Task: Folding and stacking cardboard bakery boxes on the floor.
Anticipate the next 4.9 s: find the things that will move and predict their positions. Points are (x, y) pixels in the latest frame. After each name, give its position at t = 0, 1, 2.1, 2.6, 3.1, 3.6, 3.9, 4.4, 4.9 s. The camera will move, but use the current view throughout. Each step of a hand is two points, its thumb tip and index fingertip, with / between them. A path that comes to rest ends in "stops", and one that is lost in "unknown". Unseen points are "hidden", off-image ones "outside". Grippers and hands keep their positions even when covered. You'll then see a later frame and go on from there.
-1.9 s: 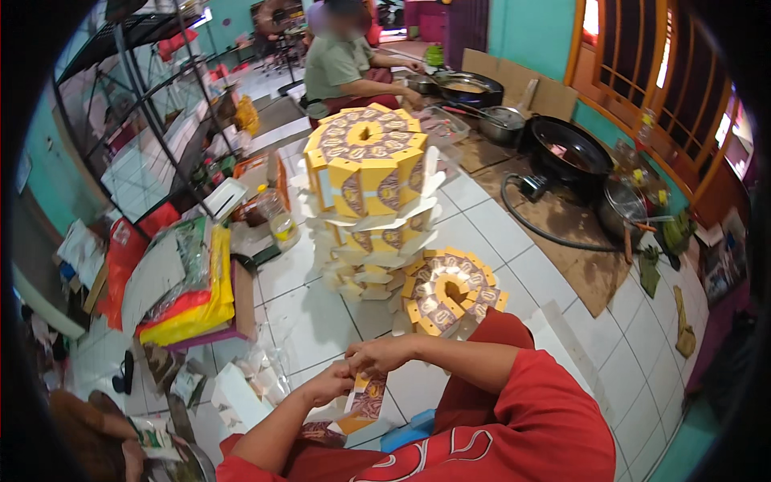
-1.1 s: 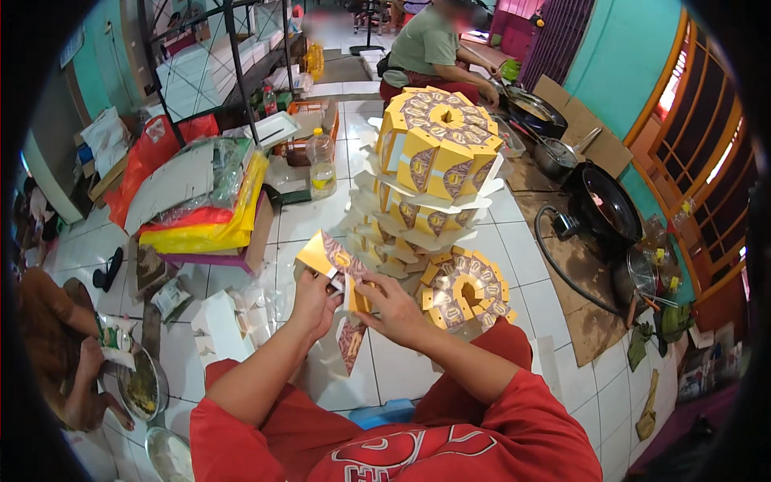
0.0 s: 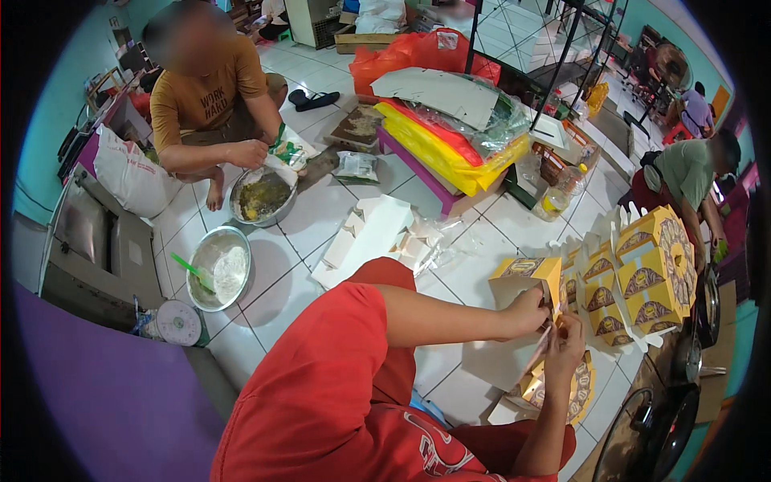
yellow patterned cardboard bakery box with white interior: (520, 316) (528, 377) (532, 374) (535, 403) (511, 404) (485, 375) (495, 375) (493, 401) (523, 378)
left hand: (547, 312)/(551, 305) (485, 365)/(499, 367) (528, 348)/(551, 296) (529, 368)/(559, 331) (520, 389)/(545, 367) (501, 356)/(507, 351) (513, 359)/(520, 354) (480, 344)/(487, 338) (520, 366)/(525, 358)
right hand: (555, 329)/(564, 318) (550, 370)/(552, 356) (583, 369)/(592, 344) (568, 418)/(578, 401) (547, 412)/(556, 400) (505, 364)/(513, 355) (505, 359)/(513, 340) (515, 399)/(526, 393) (558, 389)/(564, 379)

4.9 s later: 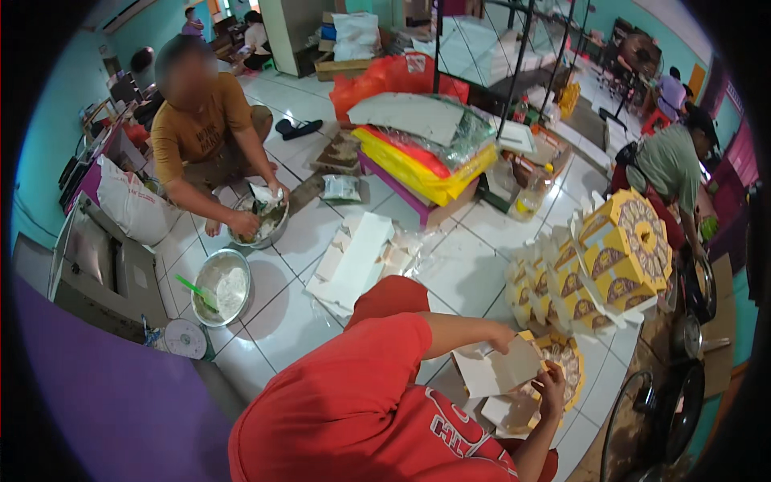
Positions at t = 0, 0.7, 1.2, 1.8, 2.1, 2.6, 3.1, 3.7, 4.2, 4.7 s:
yellow patterned cardboard bakery box with white interior: (506, 365) (524, 331) (511, 352) (510, 411) (511, 406) (468, 320) (449, 350) (465, 359) stops
left hand: (502, 354)/(507, 347) (515, 301)/(524, 274) (519, 324)/(528, 299) (502, 384)/(516, 370) (521, 380)/(527, 369) (474, 291)/(476, 241) (453, 320)/(459, 307) (473, 329)/(478, 316) (477, 325)/(479, 316) (480, 320)/(480, 311)
right hand: (541, 372)/(546, 363) (552, 325)/(558, 304) (553, 350)/(557, 329) (537, 430)/(552, 426) (546, 405)/(561, 396) (518, 295)/(522, 267) (491, 321)/(487, 321) (509, 331)/(506, 332) (511, 332)/(507, 333) (511, 330)/(509, 327)

